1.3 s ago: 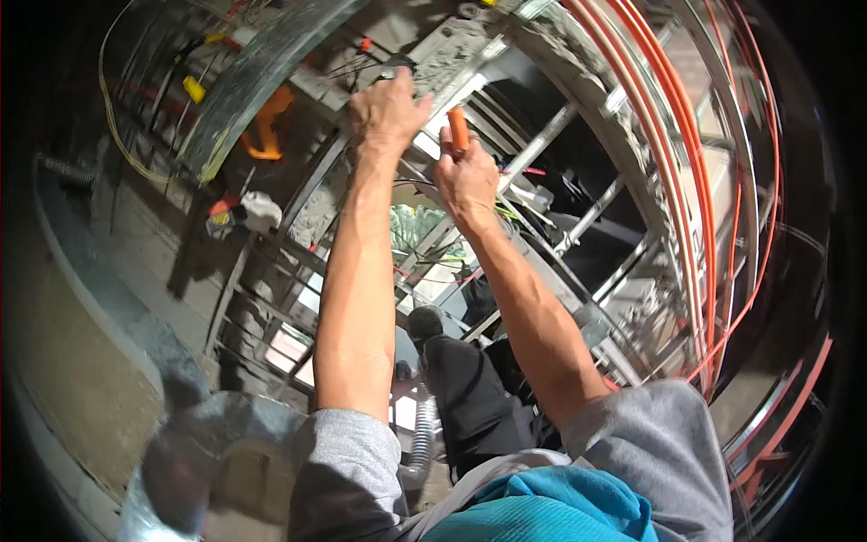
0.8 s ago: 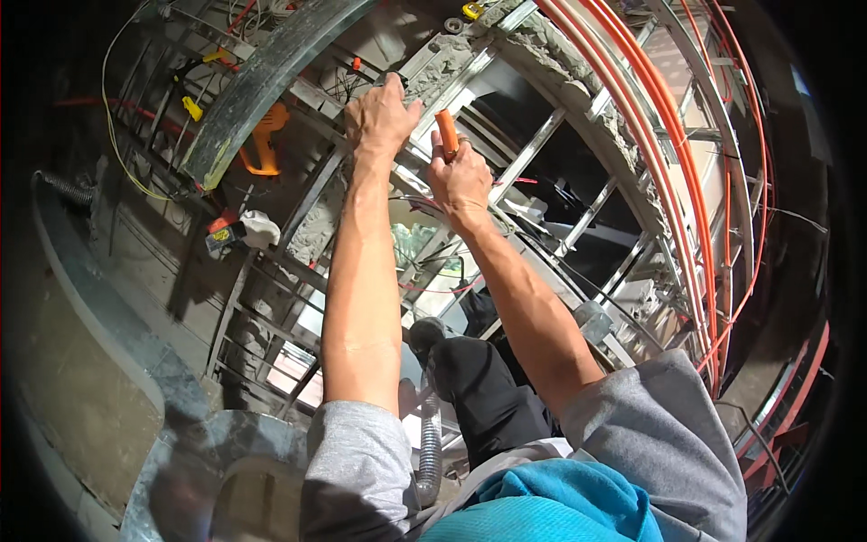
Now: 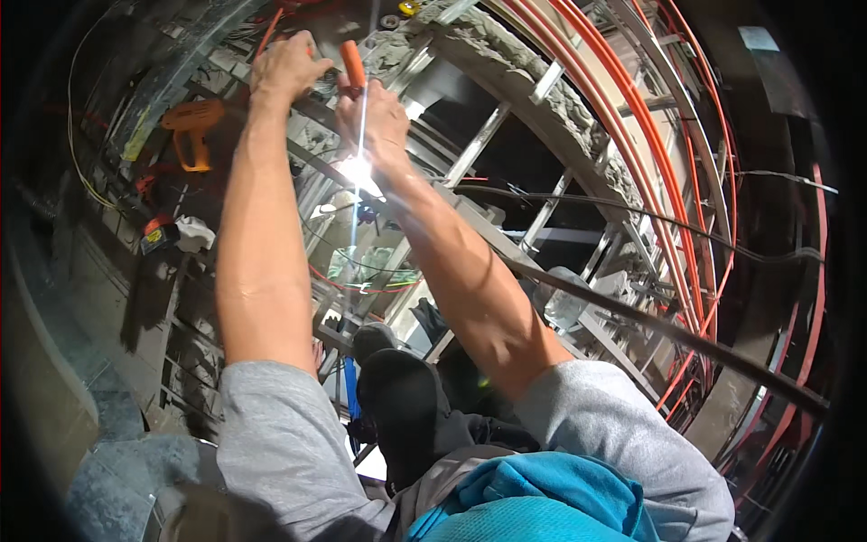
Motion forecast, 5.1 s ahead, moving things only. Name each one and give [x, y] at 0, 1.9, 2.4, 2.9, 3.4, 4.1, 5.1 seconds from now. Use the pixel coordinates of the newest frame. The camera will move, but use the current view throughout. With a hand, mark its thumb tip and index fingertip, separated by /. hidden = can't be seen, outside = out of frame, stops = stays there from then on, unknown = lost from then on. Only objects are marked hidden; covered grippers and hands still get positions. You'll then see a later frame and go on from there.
short bent orange conduit piece: [354, 66] [626, 378] [644, 454] [589, 473] [631, 426] [630, 313] [546, 340]
orange threaded conduit adapter: hidden hidden [646, 323] [623, 318] [640, 327] [618, 320] [510, 335]
orange locknut ring: hidden hidden hidden hidden hidden [613, 309] [508, 333]
long orange conduit with wires: hidden [621, 406] [621, 406] [621, 406] [621, 406] [621, 406] [579, 365]
left hand: [329, 61]/[308, 52] [658, 325]/[654, 297] [647, 329]/[652, 312] [623, 324]/[623, 310] [641, 331]/[647, 311] [612, 322]/[623, 307] [512, 343]/[514, 326]
right hand: [344, 100]/[363, 98] [611, 394]/[615, 380] [649, 444]/[651, 439] [581, 470]/[581, 471] [624, 420]/[629, 416] [615, 324]/[603, 313] [556, 349]/[552, 333]

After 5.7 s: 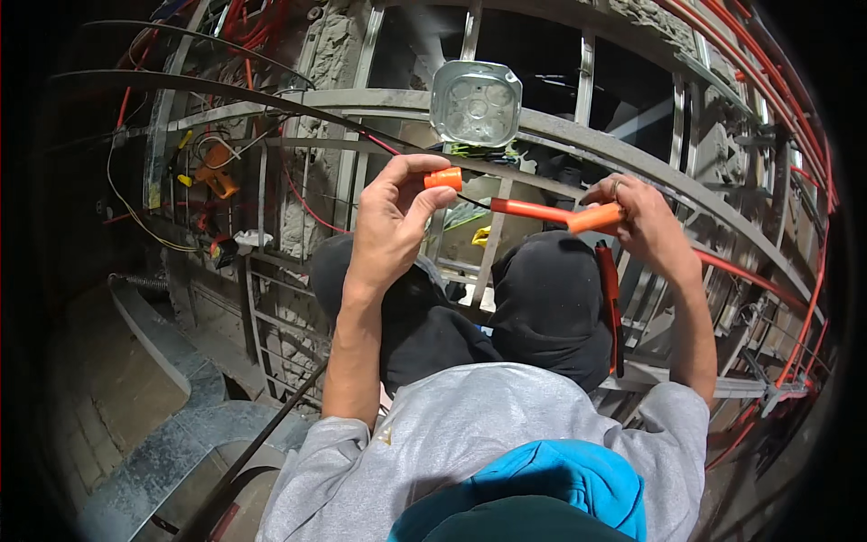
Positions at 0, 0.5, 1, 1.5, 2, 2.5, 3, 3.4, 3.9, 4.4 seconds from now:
short bent orange conduit piece: [599, 217] [582, 205] [574, 227] [570, 237] [570, 230] [567, 231] [573, 231] [566, 230] [557, 215] [563, 196]
orange threaded conduit adapter: [443, 179] [531, 188] [533, 185] [529, 188] [531, 174] [526, 173] [530, 169] [530, 165] [527, 145] [529, 132]
orange locknut ring: [431, 180] [471, 180] [519, 182] [513, 187] [516, 172] [512, 172] [514, 167] [514, 159] [513, 142] [511, 126]
long orange conduit with wires: [664, 245] [708, 262] stops
left hand: [451, 190]/[448, 164] [520, 212]/[527, 169] [524, 187]/[509, 155] [525, 181]/[517, 149] [525, 188]/[512, 143] [527, 190]/[523, 141] [522, 185]/[518, 147] [510, 171]/[519, 140] [499, 117]/[520, 157] [508, 131]/[522, 119]
right hand: [615, 221]/[601, 200] [573, 217]/[534, 171] [560, 216]/[540, 162] [552, 216]/[531, 165] [550, 214]/[538, 151] [547, 201]/[529, 148] [557, 196]/[535, 142] [562, 193]/[539, 139] [570, 178]/[536, 119] [576, 155]/[539, 106]

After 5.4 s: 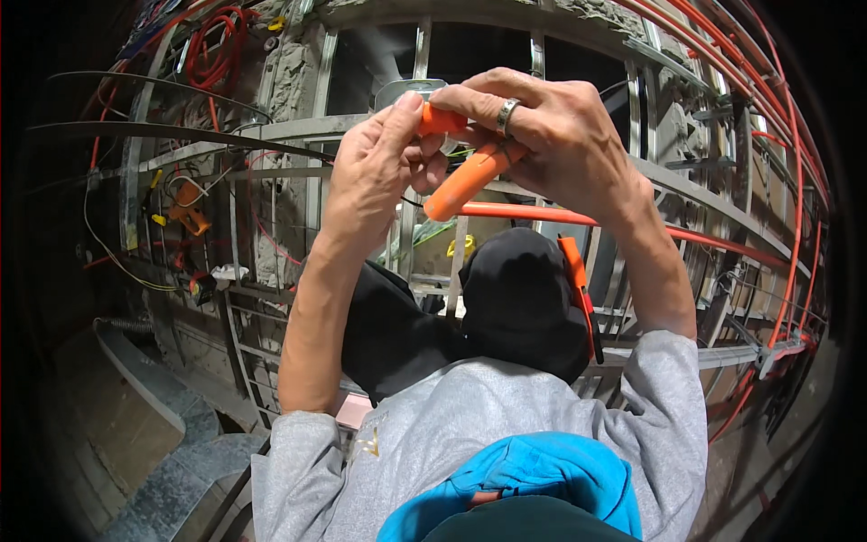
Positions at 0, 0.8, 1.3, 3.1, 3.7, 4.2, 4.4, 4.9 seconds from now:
short bent orange conduit piece: [474, 176] [473, 162] [527, 121] [507, 88] [135, 344] [230, 324] [164, 300] [114, 209]
orange threaded conduit adapter: [440, 119] [436, 112] [504, 77] [342, 213] [191, 381] [261, 386] [211, 344] hidden
left hand: [406, 92]/[449, 117] [401, 95]/[438, 109] [432, 114]/[432, 98] [342, 231]/[330, 194] [152, 374]/[192, 364] [265, 353]/[289, 344] [212, 303]/[233, 314] [127, 212]/[127, 221]
right hand: [480, 141]/[444, 100] [479, 134]/[434, 89] [537, 101]/[496, 50] [490, 164]/[469, 110] [204, 282]/[163, 279] [291, 319]/[254, 329] [269, 281]/[220, 285] [354, 223]/[287, 212]

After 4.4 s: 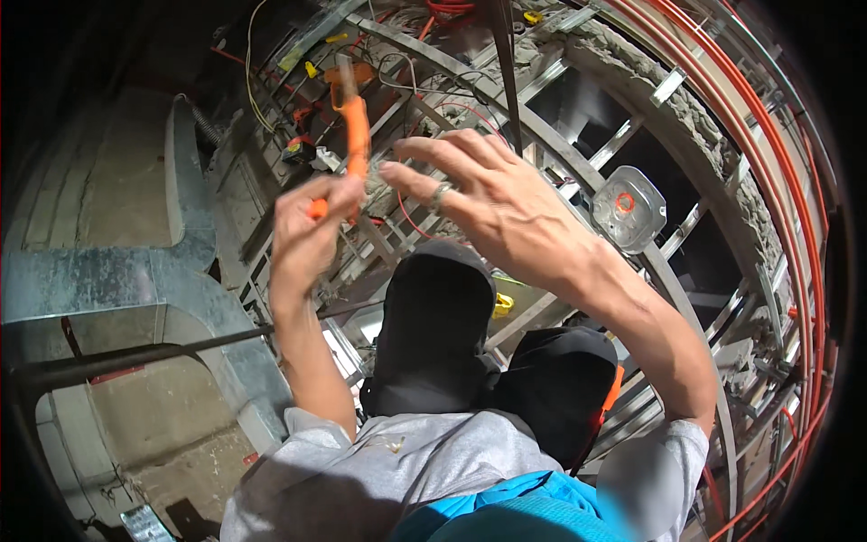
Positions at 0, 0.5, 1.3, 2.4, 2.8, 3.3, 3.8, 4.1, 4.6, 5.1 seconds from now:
short bent orange conduit piece: [356, 135] [308, 24] [313, 21] [308, 27] stops
orange corded heat gun: [341, 80] [341, 80] [341, 80] [341, 80] [359, 84] [355, 82] [347, 83] [344, 83] [347, 74] [346, 70]
left hand: [358, 179]/[358, 204] [304, 37]/[296, 44] [303, 38]/[298, 38] [336, 97]/[338, 109] [356, 105]/[343, 120] [349, 105]/[342, 122] [349, 105]/[351, 119] [342, 104]/[340, 118] [338, 102]/[339, 109] [338, 108]/[340, 121]
right hand: [445, 216]/[404, 176] [551, 242]/[521, 186] [538, 235]/[519, 176] [540, 296]/[533, 243] [526, 308]/[527, 261] [496, 290]/[513, 273] [507, 299]/[518, 286] [509, 302]/[519, 289] [505, 319]/[517, 298] [534, 363]/[544, 315]

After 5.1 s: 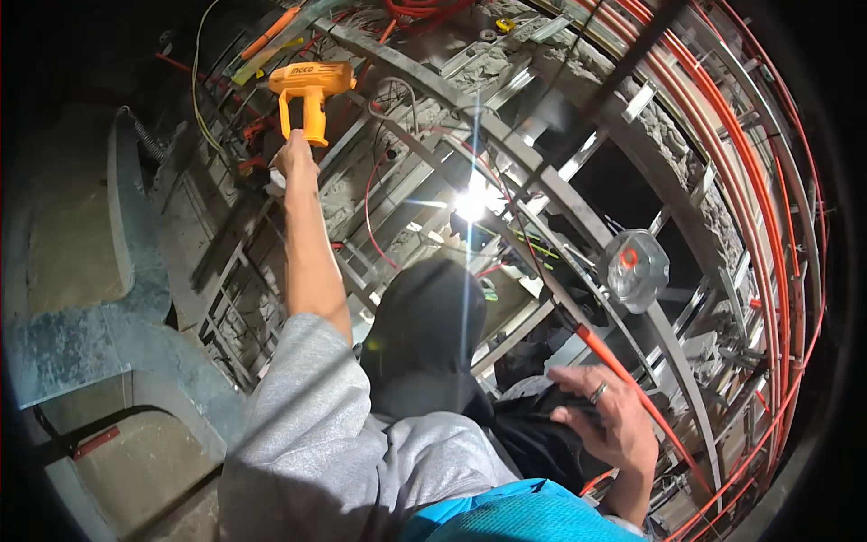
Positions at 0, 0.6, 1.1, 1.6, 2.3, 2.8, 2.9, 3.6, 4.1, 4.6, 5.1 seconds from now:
orange threaded conduit adapter: hidden hidden hidden hidden hidden [395, 143] [391, 139] [354, 193] [349, 199] [316, 235] [308, 230]
orange corded heat gun: [312, 88] [307, 119] [646, 400] [740, 512] [773, 360] [753, 371] [743, 370] [739, 373] [761, 400] [766, 416] [770, 429]
left hand: [300, 130]/[300, 144] [265, 182]/[278, 183] [246, 309]/[269, 273] [452, 419]/[450, 351] [521, 315]/[509, 302] [400, 115]/[405, 128] [399, 114]/[403, 122] [362, 159]/[372, 153] [363, 159]/[377, 148] [330, 171]/[353, 152] [325, 168]/[350, 144]
right hand: [554, 420]/[561, 378] [521, 387]/[525, 341] [417, 379]/[429, 275] [576, 433]/[598, 422] [770, 426]/[783, 341] [750, 432]/[751, 346] [742, 434]/[738, 349] [739, 440]/[731, 354] [745, 476]/[754, 392] [746, 489]/[754, 416] [737, 496]/[748, 457]

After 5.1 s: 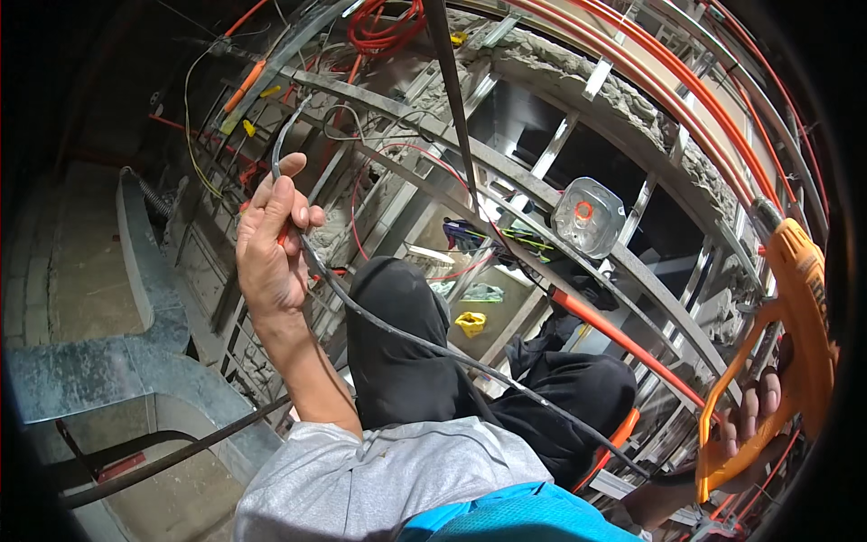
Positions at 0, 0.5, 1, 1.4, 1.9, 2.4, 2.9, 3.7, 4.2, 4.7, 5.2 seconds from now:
orange threaded conduit adapter: [283, 233] [321, 211] [366, 188] [428, 192] [501, 201] [560, 212] [577, 220] [569, 232] stops
orange corded heat gun: [793, 352] [762, 401] [714, 437] [710, 436] [726, 412] [720, 403] [716, 405] [693, 374] [719, 393] [709, 381] [720, 385]
long orange conduit with wires: [657, 369] [657, 369] [657, 369] [657, 369] [657, 369] [657, 369] [657, 369] [594, 312] [653, 345] [698, 388] [708, 390]
left hand: [281, 177]/[301, 158] [365, 162]/[370, 162] [432, 176]/[433, 185] [580, 309]/[573, 298] [536, 315]/[556, 305] [571, 236]/[582, 218] [583, 240]/[603, 224] [556, 298]/[555, 284] [570, 293]/[574, 278] [578, 293]/[564, 286] [590, 291]/[567, 287]
right hand: [768, 432]/[771, 386] [735, 458]/[748, 391] [706, 481]/[705, 422] [696, 482]/[689, 434] [707, 450]/[705, 426] [693, 435]/[698, 417] [689, 426]/[684, 419] [663, 423]/[658, 395] [695, 438]/[699, 412] [659, 435]/[668, 414] [679, 425]/[669, 422]

